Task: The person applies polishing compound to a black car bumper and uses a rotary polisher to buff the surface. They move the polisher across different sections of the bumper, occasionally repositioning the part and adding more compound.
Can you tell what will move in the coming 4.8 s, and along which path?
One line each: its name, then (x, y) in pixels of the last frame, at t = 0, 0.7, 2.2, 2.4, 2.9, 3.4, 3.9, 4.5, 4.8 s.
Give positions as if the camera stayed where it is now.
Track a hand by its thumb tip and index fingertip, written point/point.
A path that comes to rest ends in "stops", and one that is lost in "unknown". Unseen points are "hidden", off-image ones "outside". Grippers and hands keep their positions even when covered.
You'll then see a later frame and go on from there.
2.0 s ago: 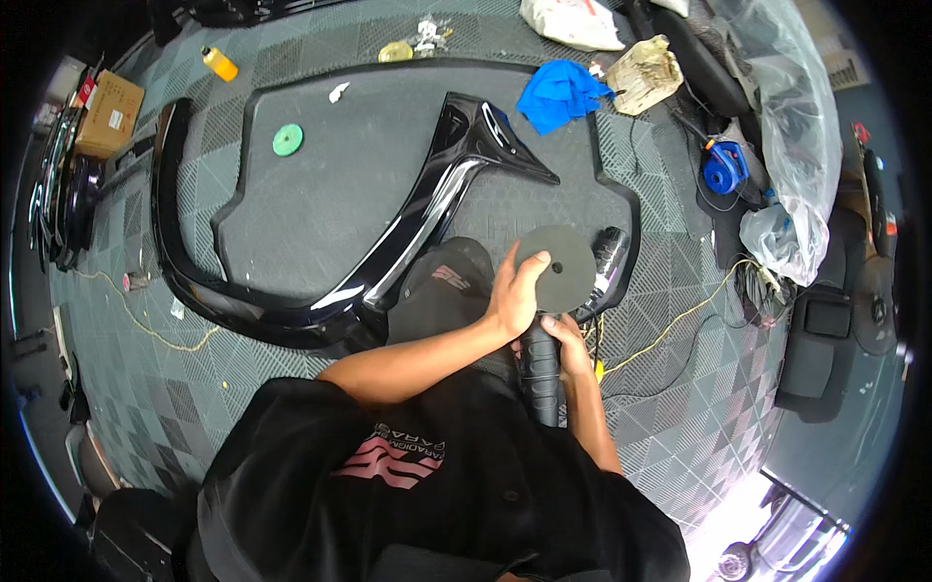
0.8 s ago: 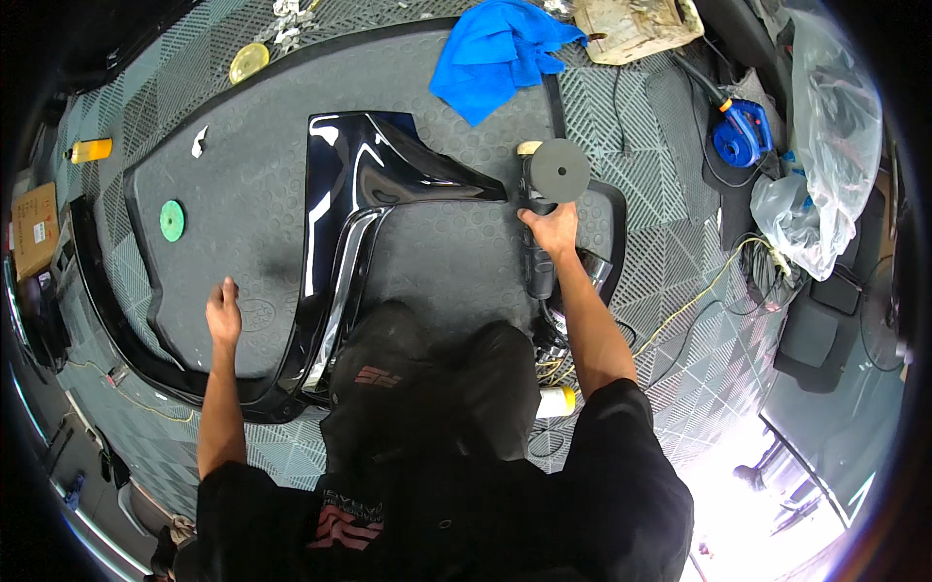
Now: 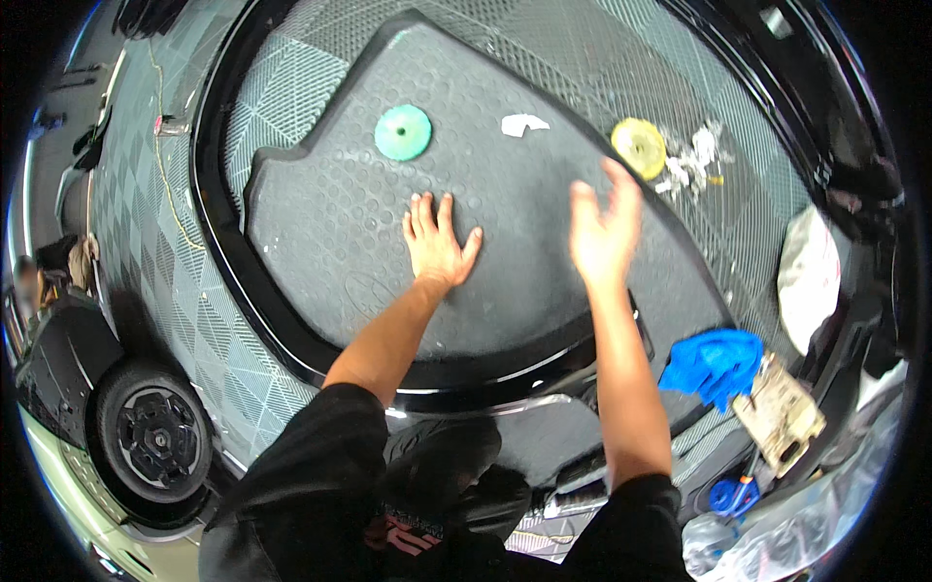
yellow compound bottle with black cap: outside outside (429, 350) (591, 488) outside (694, 472) (686, 498) (665, 477) (667, 486)
left hand: (476, 233)/(443, 196) outside (422, 369)/(361, 313) (540, 488)/(564, 477) (446, 490)/(467, 462) (426, 474)/(434, 436) (437, 461)/(444, 426) stops
right hand: (580, 209)/(612, 182) (518, 198)/(557, 161) (616, 267)/(598, 244) (603, 463)/(561, 419) outside (703, 468)/(704, 466) (698, 505)/(695, 489) (679, 481)/(673, 469) (681, 494)/(671, 474)

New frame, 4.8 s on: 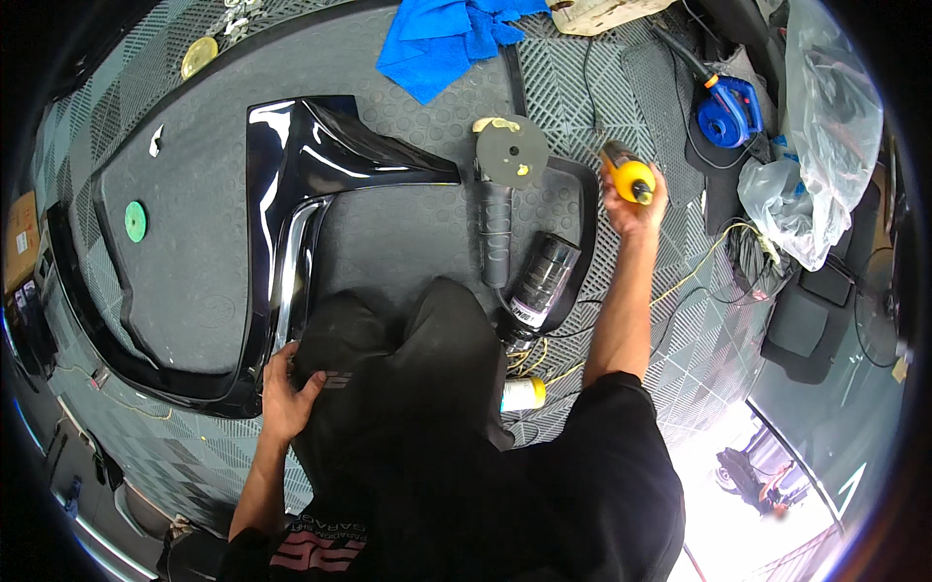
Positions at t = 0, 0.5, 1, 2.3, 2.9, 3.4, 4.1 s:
black rotary polisher: (497, 201) (497, 201) (490, 202) outside outside outside (398, 470)
yellow compound bottle with black cap: (628, 173) (646, 194) stops
left hand: (320, 378)/(294, 346) (334, 355)/(308, 318) (375, 332)/(354, 292) outside/(388, 572) outside outside (399, 384)/(399, 343)
right hand: (652, 163)/(617, 160) (683, 209)/(651, 205) (476, 208)/(527, 188) (369, 475)/(312, 435) (443, 540)/(373, 499) (537, 538)/(453, 518) (420, 431)/(419, 397)

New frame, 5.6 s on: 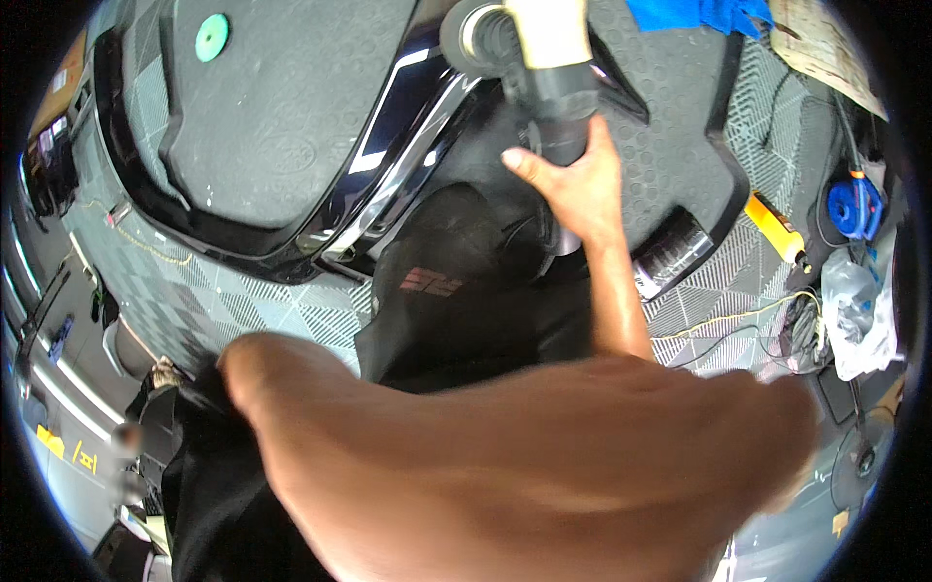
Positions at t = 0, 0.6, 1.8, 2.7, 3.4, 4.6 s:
black rotary polisher: (558, 109) (630, 198) (632, 175) outside outside (576, 76)
left hand: (557, 533)/(650, 488) (304, 31)/(277, 42) (337, 20)/(287, 37) (352, 23)/(300, 38) (365, 17)/(312, 32) (359, 258)/(390, 263)
right hand: (506, 157)/(564, 118) (600, 209)/(624, 199) (593, 208)/(622, 187) outside/(680, 0) outside (544, 115)/(583, 76)

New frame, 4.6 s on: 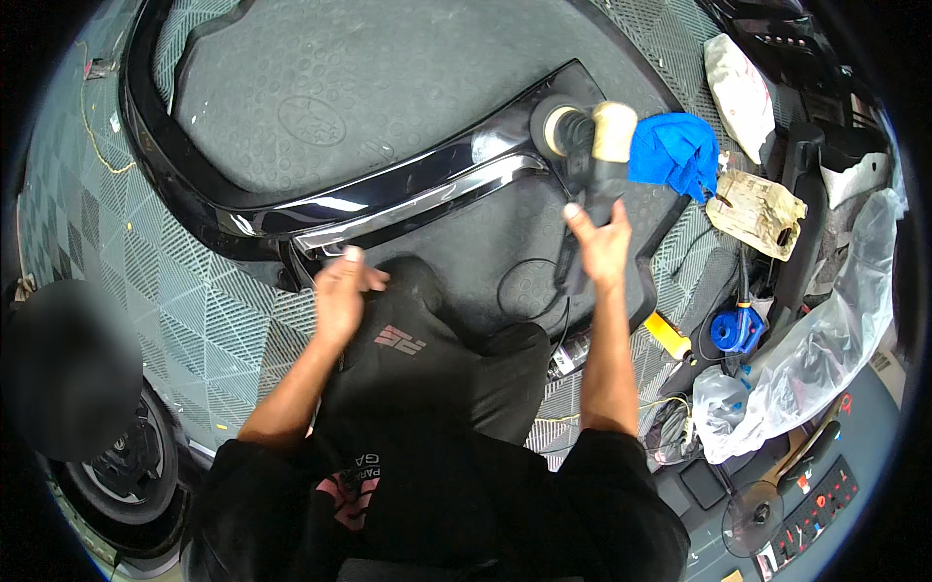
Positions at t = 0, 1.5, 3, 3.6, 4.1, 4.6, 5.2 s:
black rotary polisher: (596, 189) (426, 280) (383, 295) (369, 293) (434, 274) (457, 274) (560, 246)
left hand: (357, 251)/(375, 271) (403, 267)/(427, 268) (347, 293)/(384, 281) (337, 293)/(375, 294) (440, 297)/(441, 300) (462, 296)/(457, 296) (560, 273)/(539, 259)
right hand: (567, 205)/(594, 191) (435, 334)/(451, 259) (421, 326)/(387, 268) (407, 323)/(371, 268) (475, 315)/(452, 251) (489, 322)/(482, 254) (550, 292)/(561, 237)

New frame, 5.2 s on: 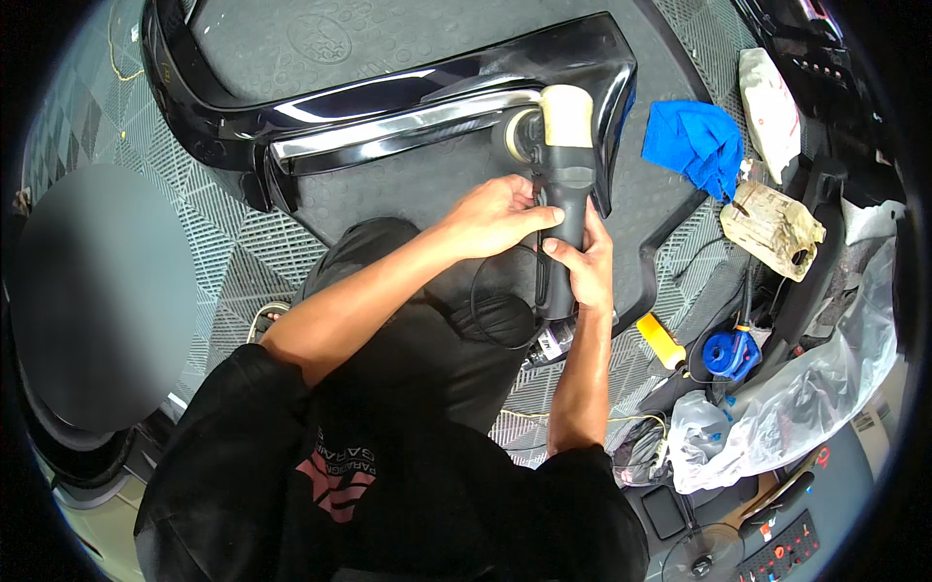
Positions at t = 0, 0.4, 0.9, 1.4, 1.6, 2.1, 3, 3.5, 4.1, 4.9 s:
black rotary polisher: (562, 192) (575, 204) (568, 191) (524, 197) (519, 200) (511, 149) (528, 107) (576, 113) (570, 97) (606, 79)
glossy black bumper with chrome trim: (227, 134) (227, 134) (227, 134) (227, 134) (227, 134) (245, 135) (248, 137) (300, 139) (298, 125) (298, 125)
left hand: (558, 217)/(536, 206) (570, 233)/(549, 208) (559, 226)/(537, 200) (398, 192)/(409, 185) (203, 172)/(223, 174) (192, 170)/(225, 179) (218, 168)/(259, 178) (280, 177)/(321, 195) (250, 186)/(274, 205) (184, 98)/(164, 111)
right hand: (543, 243)/(564, 188) (551, 248)/(576, 200) (543, 242)/(566, 191) (504, 258)/(532, 202) (496, 269)/(523, 208) (483, 213)/(514, 151) (493, 167)/(545, 116) (535, 161)/(585, 124) (550, 136)/(572, 107) (583, 105)/(600, 104)

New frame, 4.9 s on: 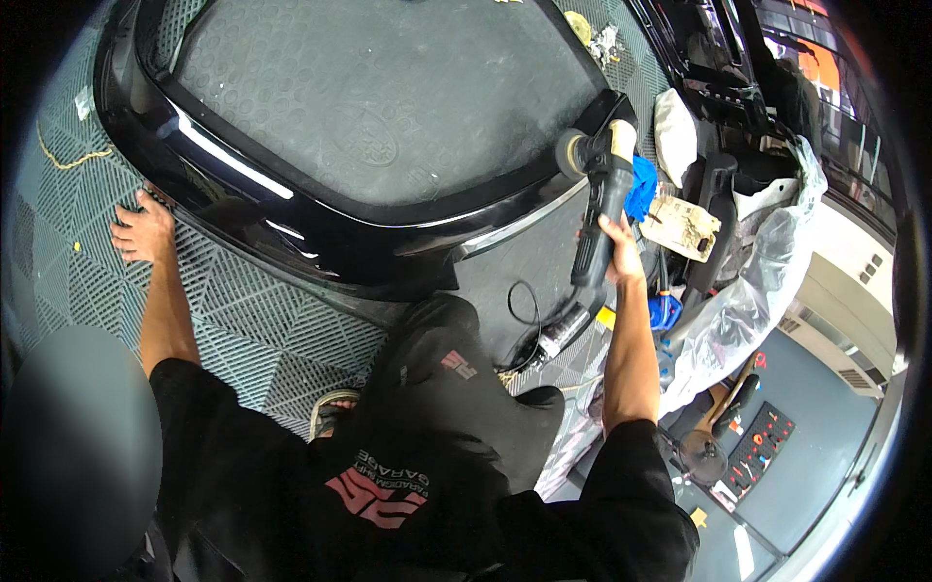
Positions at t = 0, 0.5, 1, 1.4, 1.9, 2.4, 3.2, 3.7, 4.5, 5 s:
black rotary polisher: (606, 196) (538, 257) (491, 284) (461, 308) (462, 299) (454, 321) (449, 324) (400, 329) (395, 335) (406, 360)
glossy black bumper with chrome trim: (357, 240) (357, 240) (357, 240) (357, 240) (357, 240) (357, 240) (357, 240) (357, 240) (363, 234) (381, 293)
left hand: (144, 190)/(117, 209) (147, 186)/(121, 207) (138, 179)/(113, 202) (143, 154)/(115, 174) (128, 151)/(103, 180) (135, 152)/(110, 175) (141, 146)/(111, 167) (147, 147)/(117, 168) (117, 131)/(159, 131) (65, 162)/(125, 125)
right hand: (597, 220)/(596, 208) (516, 287)/(527, 276) (459, 314)/(485, 292) (428, 330)/(456, 315) (430, 314)/(458, 297) (423, 335)/(446, 321) (423, 332)/(438, 319) (370, 337)/(383, 324) (369, 342)/(379, 332) (375, 364)/(389, 352)

